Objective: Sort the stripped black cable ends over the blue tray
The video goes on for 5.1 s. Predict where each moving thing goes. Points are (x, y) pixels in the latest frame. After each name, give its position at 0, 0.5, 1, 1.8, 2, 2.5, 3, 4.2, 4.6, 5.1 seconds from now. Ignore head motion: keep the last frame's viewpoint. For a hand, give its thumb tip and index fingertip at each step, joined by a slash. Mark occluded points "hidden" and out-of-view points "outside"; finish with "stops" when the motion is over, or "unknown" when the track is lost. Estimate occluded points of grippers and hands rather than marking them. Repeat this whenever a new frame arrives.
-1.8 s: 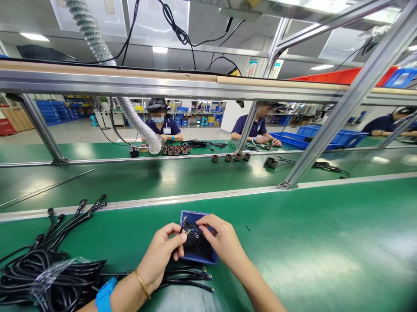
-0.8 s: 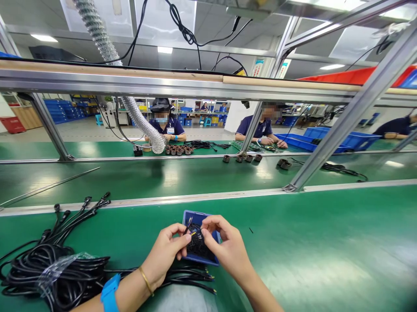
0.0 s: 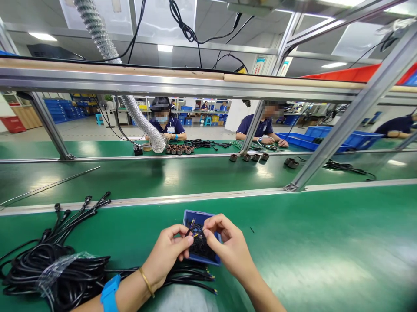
black cable with stripped ends: (189, 232) (189, 232) (189, 231) (188, 231) (189, 231) (190, 232) (189, 232) (183, 226) (182, 227) (192, 232)
left hand: (198, 236)/(192, 240) (199, 236)/(193, 241) (198, 235)/(192, 240) (195, 237)/(190, 244) (196, 237)/(190, 245) (198, 239)/(193, 242) (196, 237)/(191, 244) (187, 228)/(182, 223) (186, 227)/(184, 223) (196, 233)/(194, 238)
right hand: (206, 229)/(207, 231) (206, 232)/(207, 235) (205, 232)/(207, 234) (203, 228)/(204, 228) (202, 228)/(205, 229) (200, 233)/(200, 233) (202, 230)/(202, 232) (202, 240)/(202, 248) (207, 226)/(202, 231) (206, 231)/(199, 235)

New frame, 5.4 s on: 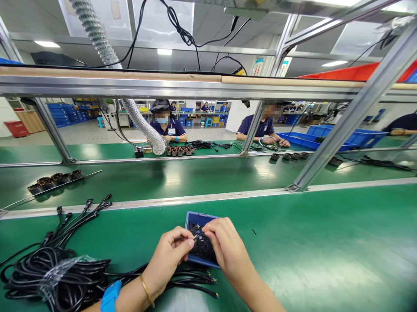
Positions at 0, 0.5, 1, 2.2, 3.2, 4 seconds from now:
black cable with stripped ends: (194, 238) (195, 240) (194, 240) (197, 245) (194, 243) (175, 248)
left hand: (197, 240)/(195, 245) (197, 241)/(196, 245) (196, 241)/(193, 245) (203, 247)/(199, 250) (198, 244)/(193, 240) (180, 270)/(179, 251)
right hand: (210, 232)/(203, 235) (209, 233)/(202, 237) (205, 232)/(200, 227) (206, 233)/(205, 215) (199, 241)/(197, 240) (216, 216)/(215, 214)

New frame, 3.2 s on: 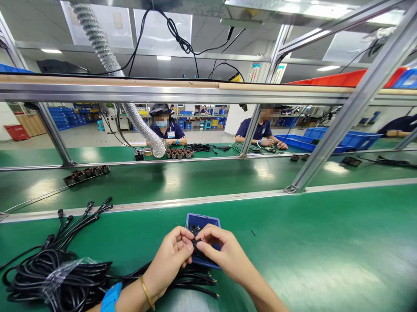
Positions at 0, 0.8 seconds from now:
black cable with stripped ends: (194, 244) (176, 249)
left hand: (198, 244)/(193, 240) (180, 270)/(179, 252)
right hand: (198, 242)/(196, 241) (215, 218)/(215, 215)

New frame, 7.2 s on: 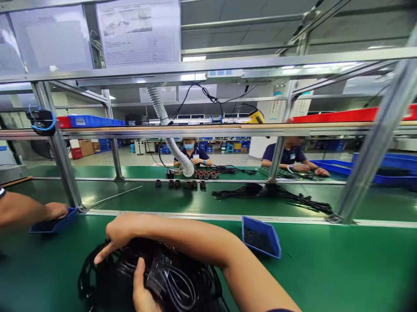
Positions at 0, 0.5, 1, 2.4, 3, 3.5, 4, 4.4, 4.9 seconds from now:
plastic-wrapped black cable bundle: (162, 277) (164, 275) (167, 273) (132, 212) (142, 266) (162, 255) (146, 260) (143, 246) (141, 246)
plastic-wrapped black cable bundle: (127, 258) (167, 220) stops
right hand: (94, 270)/(118, 245) (213, 302)/(209, 266) (188, 300)/(189, 255) (210, 233)/(197, 217) (219, 235)/(209, 242) (207, 216)/(202, 218) (213, 237)/(215, 242) (212, 240)/(213, 245) (276, 233)/(277, 226)

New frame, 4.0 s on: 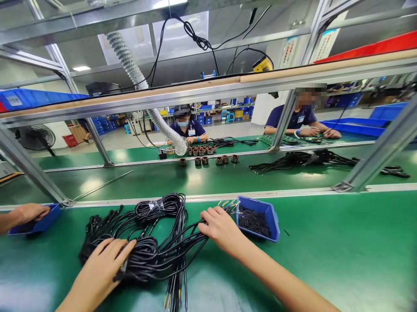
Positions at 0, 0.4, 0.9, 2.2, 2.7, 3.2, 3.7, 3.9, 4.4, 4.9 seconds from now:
small blue plastic tray: (257, 219) (257, 219) (258, 216) (244, 253) stops
plastic-wrapped black cable bundle: (127, 258) (118, 249) (117, 248) (129, 239) stops
black cable with stripped ends: hidden hidden hidden (228, 236) (220, 225) (219, 232) (217, 233) (223, 242) (219, 233) (220, 234)
left hand: (111, 265)/(135, 240) (150, 256)/(158, 223) (204, 244)/(206, 219) (236, 240)/(232, 250) (229, 224)/(228, 230) (234, 234)/(226, 240) (229, 235)/(224, 240) (234, 244)/(233, 249) (234, 235)/(232, 241) (236, 235)/(234, 241)
right hand: (203, 223)/(205, 227) (203, 225)/(204, 230) (274, 211)/(276, 203) (232, 219)/(231, 233) (231, 250)/(232, 251) (237, 230)/(234, 240) (239, 235)/(235, 238) (237, 230)/(237, 240) (247, 231)/(241, 236) (241, 234)/(237, 237)

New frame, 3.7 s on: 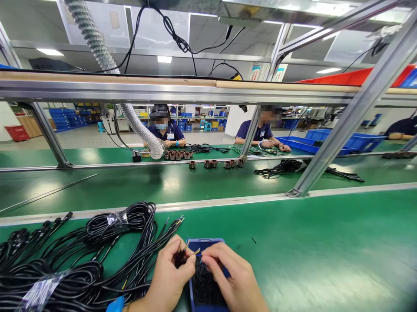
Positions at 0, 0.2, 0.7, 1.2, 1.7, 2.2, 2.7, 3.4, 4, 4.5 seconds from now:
black cable with stripped ends: (183, 256) (189, 268) (185, 257) (186, 257) (189, 259) (188, 259) (189, 261) (190, 258) (192, 262) (192, 261)
left hand: (196, 257)/(190, 265) (201, 269)/(199, 276) (202, 258)/(199, 264) (204, 258)/(202, 265) (205, 263)/(197, 273) (206, 262)/(199, 273) (208, 267)/(200, 275) (205, 262)/(202, 269) (208, 268)/(203, 276) (208, 266)/(201, 273)
right hand: (207, 256)/(202, 261) (205, 251)/(204, 263) (216, 252)/(209, 258) (209, 256)/(205, 260) (212, 251)/(215, 244) (211, 254)/(215, 251) (212, 257)/(216, 263) (203, 262)/(208, 260) (205, 254)/(211, 261) (212, 249)/(212, 250)

